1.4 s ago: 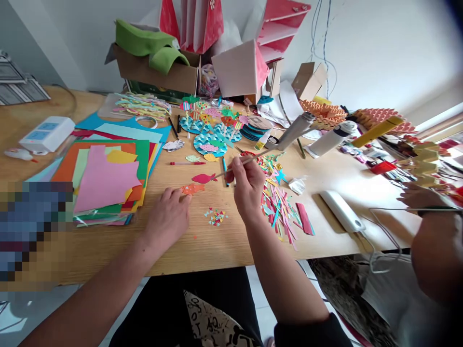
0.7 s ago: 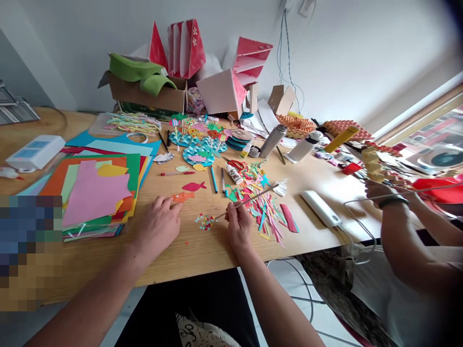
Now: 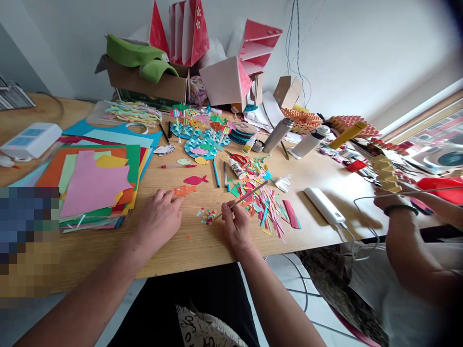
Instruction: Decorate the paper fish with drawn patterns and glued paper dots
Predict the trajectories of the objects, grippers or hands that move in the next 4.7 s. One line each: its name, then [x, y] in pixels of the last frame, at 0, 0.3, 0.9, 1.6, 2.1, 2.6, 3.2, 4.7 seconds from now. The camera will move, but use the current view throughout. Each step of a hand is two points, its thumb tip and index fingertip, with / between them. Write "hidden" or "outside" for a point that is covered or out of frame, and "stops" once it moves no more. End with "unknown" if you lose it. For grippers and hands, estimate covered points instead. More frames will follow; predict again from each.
thin wooden stick: [242, 198] [242, 198] [246, 197] [199, 166] [198, 167] stops
left hand: [177, 207]/[183, 199] [176, 207]/[182, 200] [176, 207]/[182, 200] [169, 205]/[176, 202] [169, 205]/[176, 203] [169, 205]/[176, 202] [169, 206]/[175, 205] [168, 203]/[178, 196]
right hand: [225, 205]/[225, 218] [223, 204]/[224, 218] [228, 202]/[227, 214] [187, 170]/[190, 183] [183, 174]/[186, 185] stops

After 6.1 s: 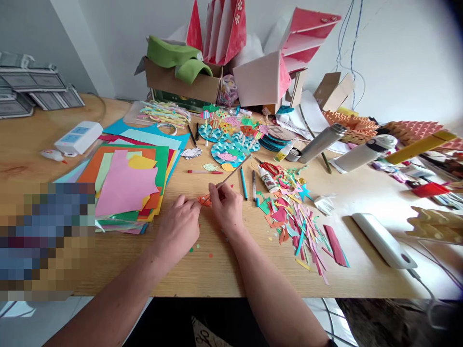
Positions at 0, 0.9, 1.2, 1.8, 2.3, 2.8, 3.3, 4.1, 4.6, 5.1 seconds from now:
thin wooden stick: [226, 178] [226, 177] [226, 177] [237, 176] [234, 177] [231, 177] [231, 177] [235, 179] [236, 183] [247, 185]
right hand: [211, 185]/[214, 198] [209, 185]/[212, 198] [210, 185]/[213, 198] [216, 181]/[215, 193] [212, 183]/[212, 192] [213, 184]/[213, 196] [213, 184]/[212, 195] [213, 184]/[212, 193] [221, 181]/[218, 188] [231, 180]/[224, 183]

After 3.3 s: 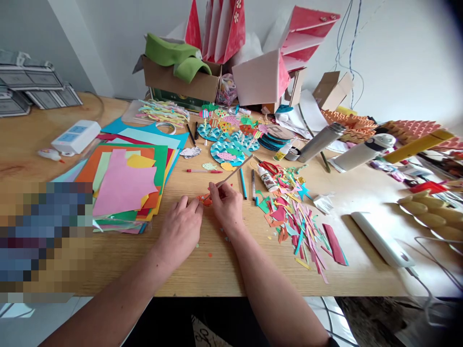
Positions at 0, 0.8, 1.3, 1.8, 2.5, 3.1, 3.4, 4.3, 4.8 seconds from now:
thin wooden stick: [230, 176] [234, 178] [235, 183] [246, 184] [236, 206] [236, 205] [233, 204] [237, 202] [235, 189]
right hand: [212, 183]/[211, 195] [212, 183]/[211, 192] [220, 181]/[217, 188] [230, 180]/[223, 183] [225, 183]/[221, 187] [223, 183]/[218, 187] [220, 185]/[215, 190] [226, 180]/[214, 175] [214, 184]/[207, 198]

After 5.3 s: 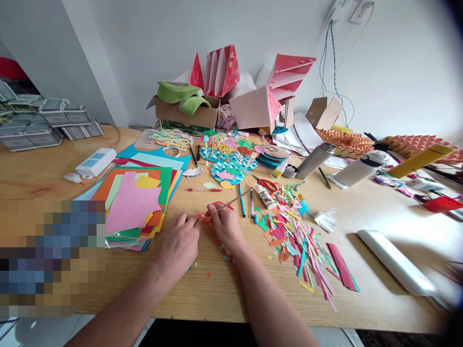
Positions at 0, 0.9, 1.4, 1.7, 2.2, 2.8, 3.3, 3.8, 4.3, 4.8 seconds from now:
thin wooden stick: [228, 203] [229, 204] [228, 203] [233, 201] [246, 203] [232, 213] [223, 221] [226, 231] [212, 238] [212, 236]
orange paper fish: [205, 219] [203, 218] [205, 219] [207, 218] [210, 218] [209, 213] [200, 219] [199, 220] [192, 221] [194, 221]
left hand: [191, 231]/[201, 225] [188, 225]/[200, 222] [192, 227]/[202, 224] [191, 229]/[201, 228] [188, 228]/[203, 223] [186, 223]/[202, 213] [184, 219]/[194, 211] [181, 222]/[193, 219] [177, 222]/[190, 215] [177, 223]/[191, 215]
right hand: [209, 204]/[206, 218] [207, 206]/[207, 220] [208, 204]/[206, 219] [211, 200]/[207, 216] [229, 192]/[220, 199] [223, 196]/[224, 204] [215, 207]/[220, 208] [215, 207]/[213, 208] [199, 219]/[195, 225] [201, 217]/[196, 221]

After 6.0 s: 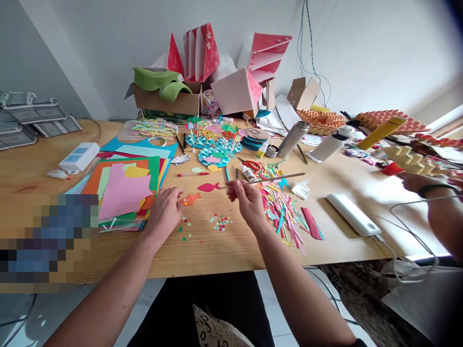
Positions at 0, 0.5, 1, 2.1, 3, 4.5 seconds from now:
thin wooden stick: [264, 180] [270, 196] [265, 199] [257, 198] [252, 203] [202, 170]
right hand: [235, 180]/[226, 187] [251, 198]/[243, 209] [247, 203]/[237, 216] [239, 205]/[234, 214] [231, 212]/[228, 224] [188, 185]/[190, 194]

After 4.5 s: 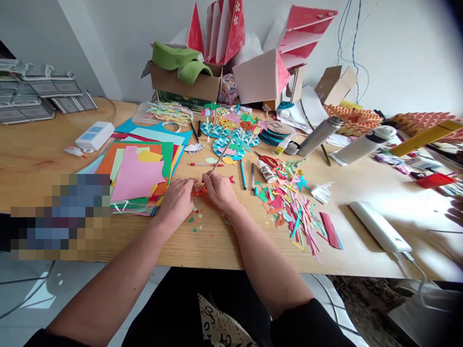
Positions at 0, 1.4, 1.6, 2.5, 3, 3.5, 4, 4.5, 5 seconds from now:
thin wooden stick: [218, 161] [216, 162] [217, 161] [223, 163] [218, 166] [218, 166] [235, 165] [253, 164] [265, 163]
left hand: [186, 193]/[197, 182] [188, 195]/[200, 195] [188, 194]/[199, 195] [188, 194]/[199, 194] [189, 194]/[200, 195] [190, 193]/[200, 195] [189, 194]/[200, 193] [187, 192]/[197, 189] [188, 192]/[198, 194]
right hand: [203, 175]/[203, 185] [202, 177]/[202, 185] [202, 176]/[202, 185] [206, 174]/[205, 184] [203, 176]/[203, 186] [204, 175]/[204, 186] [221, 165]/[215, 176] [244, 158]/[232, 169] [253, 159]/[243, 172]

